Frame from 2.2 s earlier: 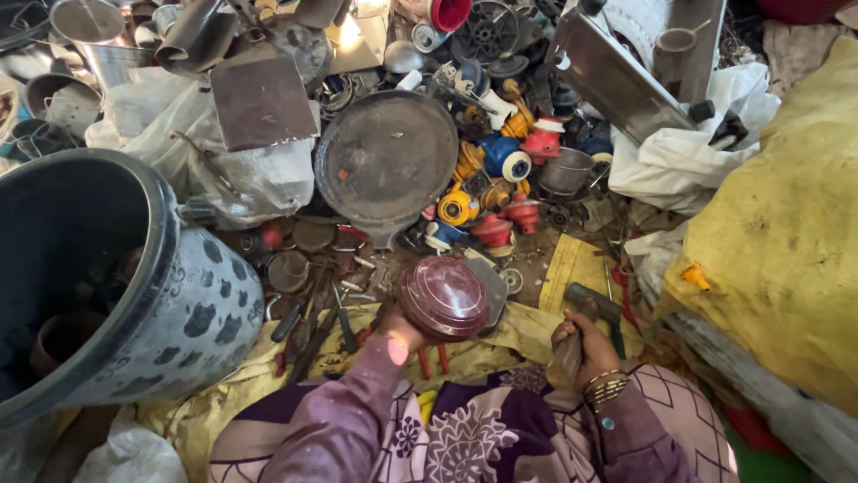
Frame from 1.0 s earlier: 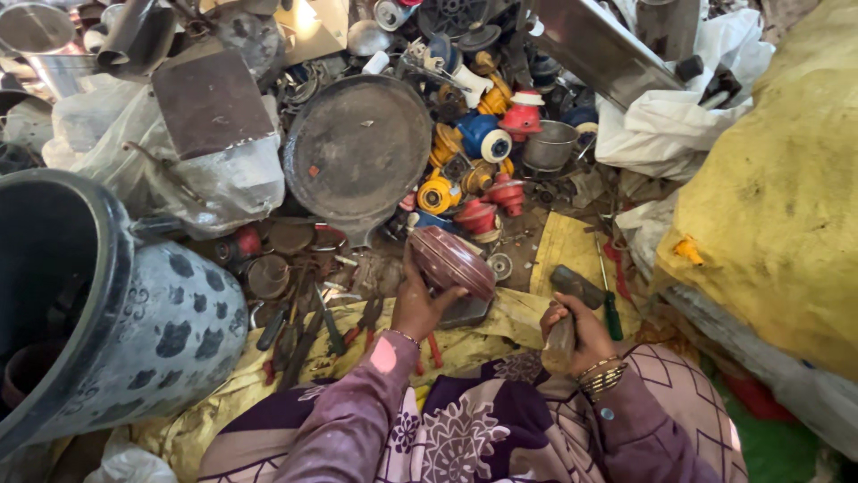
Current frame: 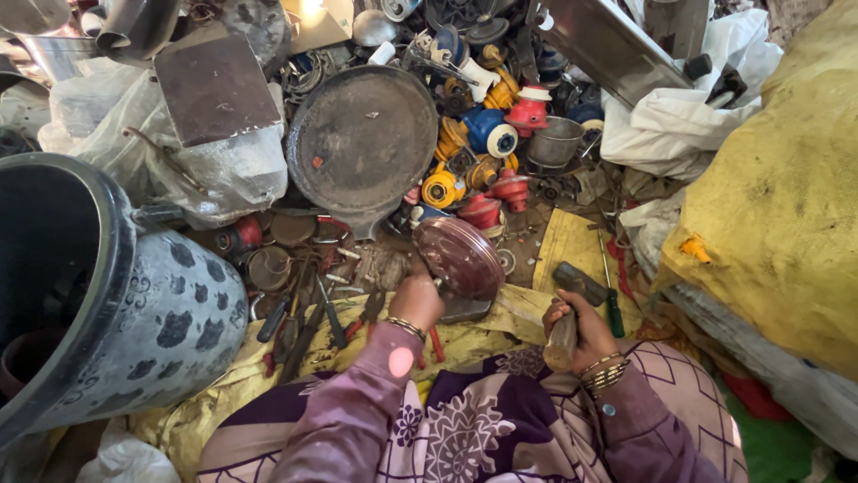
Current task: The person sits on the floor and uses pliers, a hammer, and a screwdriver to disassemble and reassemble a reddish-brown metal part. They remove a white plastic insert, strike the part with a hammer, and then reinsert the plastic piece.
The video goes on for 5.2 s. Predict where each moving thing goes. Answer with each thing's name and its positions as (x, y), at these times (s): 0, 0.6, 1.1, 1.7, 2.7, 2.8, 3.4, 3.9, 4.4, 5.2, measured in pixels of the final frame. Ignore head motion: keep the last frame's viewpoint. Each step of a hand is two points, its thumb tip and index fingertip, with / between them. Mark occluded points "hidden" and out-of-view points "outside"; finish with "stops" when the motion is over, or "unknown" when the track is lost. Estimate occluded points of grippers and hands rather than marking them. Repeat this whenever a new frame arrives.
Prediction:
maroon round fan motor housing: (459, 259) (460, 258) (456, 254) (464, 258) (449, 268) (438, 274) (425, 280) (454, 246) (459, 252) (456, 258)
wooden-handled hammer: (567, 319) (579, 301) (508, 297) (598, 279) (559, 242) stops
left hand: (442, 292)/(422, 275) (432, 288)/(429, 293) (429, 282)/(429, 288) (428, 280)/(429, 285) (420, 241)/(403, 232) (420, 243)/(395, 232) (382, 250)/(387, 242) (392, 237)/(403, 217) (433, 279)/(419, 239) (433, 289)/(419, 243)
right hand: (563, 290)/(568, 305) (558, 333)/(574, 295) (498, 330)/(517, 326) (543, 303)/(560, 291) (479, 294)/(478, 262) (469, 310)/(463, 275) (470, 297)/(460, 298) (507, 269)/(508, 247) (499, 288)/(509, 256) (501, 274)/(510, 266)

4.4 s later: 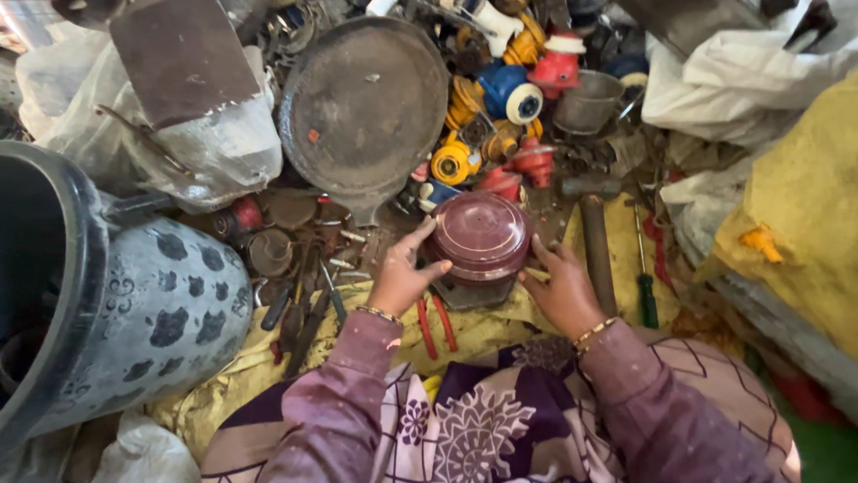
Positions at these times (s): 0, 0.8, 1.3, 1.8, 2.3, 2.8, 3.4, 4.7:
maroon round fan motor housing: (479, 237) (475, 245) (474, 245) (474, 236) (467, 252) (469, 254) (463, 263) (526, 276)
left hand: (449, 269)/(433, 223) (448, 280)/(434, 227) (448, 253)/(440, 226) (440, 270)/(415, 208) (437, 262)/(421, 205) (459, 265)/(415, 211) (445, 282)/(410, 227) (517, 326)/(495, 244)
right hand: (522, 279)/(535, 242) (525, 264)/(536, 253) (523, 247)/(512, 245) (519, 276)/(532, 229) (502, 293)/(513, 264) (503, 294)/(519, 263) (496, 308)/(511, 275) (583, 241)/(557, 254)

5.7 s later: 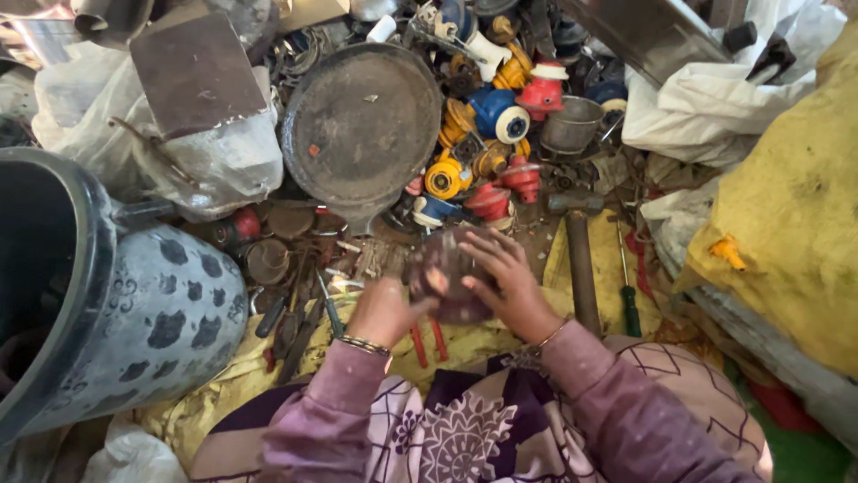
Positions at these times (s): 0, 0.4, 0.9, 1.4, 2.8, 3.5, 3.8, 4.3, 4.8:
maroon round fan motor housing: (453, 274) (458, 250) (457, 242) (444, 244) (444, 244) (444, 244) (444, 244) (444, 244) (452, 242)
screwdriver with yellow shaft and grey handle: hidden hidden hidden hidden (311, 291) (536, 253) (539, 254) (568, 249) (569, 230)
left hand: (432, 309)/(417, 289) (453, 293)/(430, 220) (480, 280)/(424, 228) (273, 301)/(237, 300) (327, 282)/(319, 271) (452, 276)/(459, 258) (448, 274)/(454, 251) (475, 287)/(486, 286) (457, 266)/(430, 214)
right hand: (470, 283)/(463, 250) (491, 281)/(483, 263) (599, 257)/(619, 242) (588, 238)/(604, 233) (551, 259)/(555, 245) (610, 233)/(587, 233) (614, 235)/(591, 231) (670, 203)/(636, 216) (598, 202)/(582, 225)

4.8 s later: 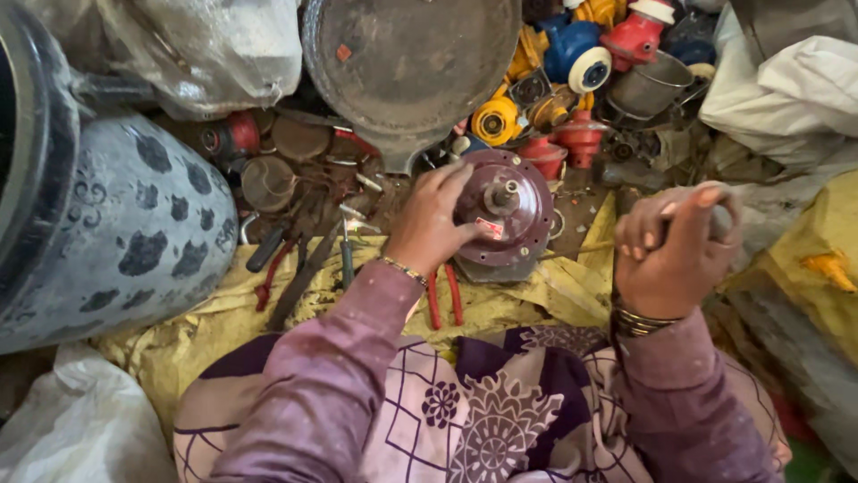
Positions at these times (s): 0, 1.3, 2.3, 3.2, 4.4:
screwdriver with yellow shaft and grey handle: (657, 221) (582, 230) (602, 235) (603, 261) (625, 262)
left hand: (487, 232)/(467, 165) (496, 251)/(478, 175) (509, 253)/(479, 155) (510, 254)/(484, 157) (510, 243)/(484, 155)
right hand: (713, 197)/(673, 218) (575, 205)/(576, 216) (594, 249)/(593, 249) (599, 268)/(587, 251) (626, 278)/(616, 242)

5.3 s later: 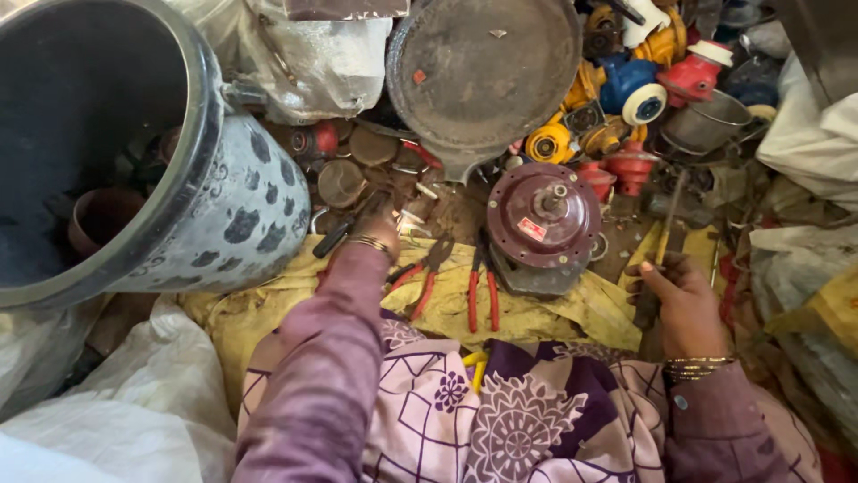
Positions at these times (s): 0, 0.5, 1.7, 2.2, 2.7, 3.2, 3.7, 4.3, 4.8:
screwdriver with yellow shaft and grey handle: (661, 251) (671, 249) (412, 250) (376, 245) (382, 244) (395, 234) (382, 251) (391, 260) (394, 271)
long red screwdriver: hidden hidden hidden hidden hidden hidden (763, 368) (702, 239) (714, 232)
small screwdriver with dark green handle: hidden hidden (393, 275) (377, 237) (379, 240) (391, 231) (381, 257) (409, 276) (404, 289)
left hand: (402, 255)/(386, 241) (359, 254)/(352, 237) (436, 268)/(450, 261) (398, 254)/(390, 239) (402, 265)/(393, 249) (412, 252)/(401, 242) (401, 253)/(399, 244) (431, 254)/(419, 235) (553, 283)/(560, 296)
right hand: (650, 266)/(649, 260) (653, 263)/(655, 260) (575, 289)/(573, 275) (735, 333)/(728, 318) (706, 339)/(703, 331) (713, 363)/(700, 352) (797, 390)/(807, 381) (636, 257)/(641, 233) (656, 253)/(659, 218)

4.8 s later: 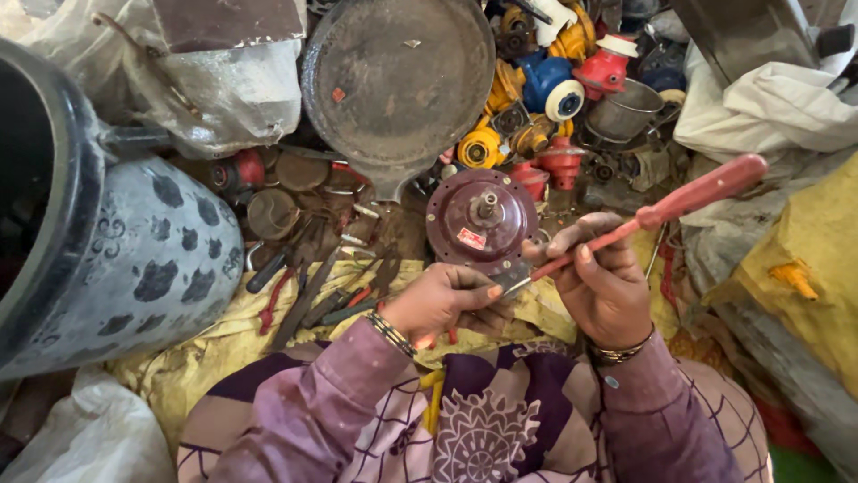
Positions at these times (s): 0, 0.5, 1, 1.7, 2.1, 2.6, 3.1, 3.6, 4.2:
long red screwdriver: (637, 223) (624, 231) (599, 225) (575, 232) (578, 228) (591, 243) (610, 269) (576, 248) (572, 256)
left hand: (495, 290)/(505, 301) (503, 284)/(500, 294) (475, 259)/(451, 204) (471, 262)/(454, 209) (473, 261)/(453, 207) (479, 257)/(452, 195) (488, 263)/(458, 187) (490, 259)/(471, 184) (488, 258)/(473, 182)
right hand: (585, 250)/(583, 215) (738, 196)/(669, 189) (670, 208)/(612, 213) (628, 223)/(589, 219) (633, 214)/(591, 213) (599, 253)/(593, 236) (632, 281)/(625, 255) (585, 255)/(585, 239) (577, 268)/(568, 250)

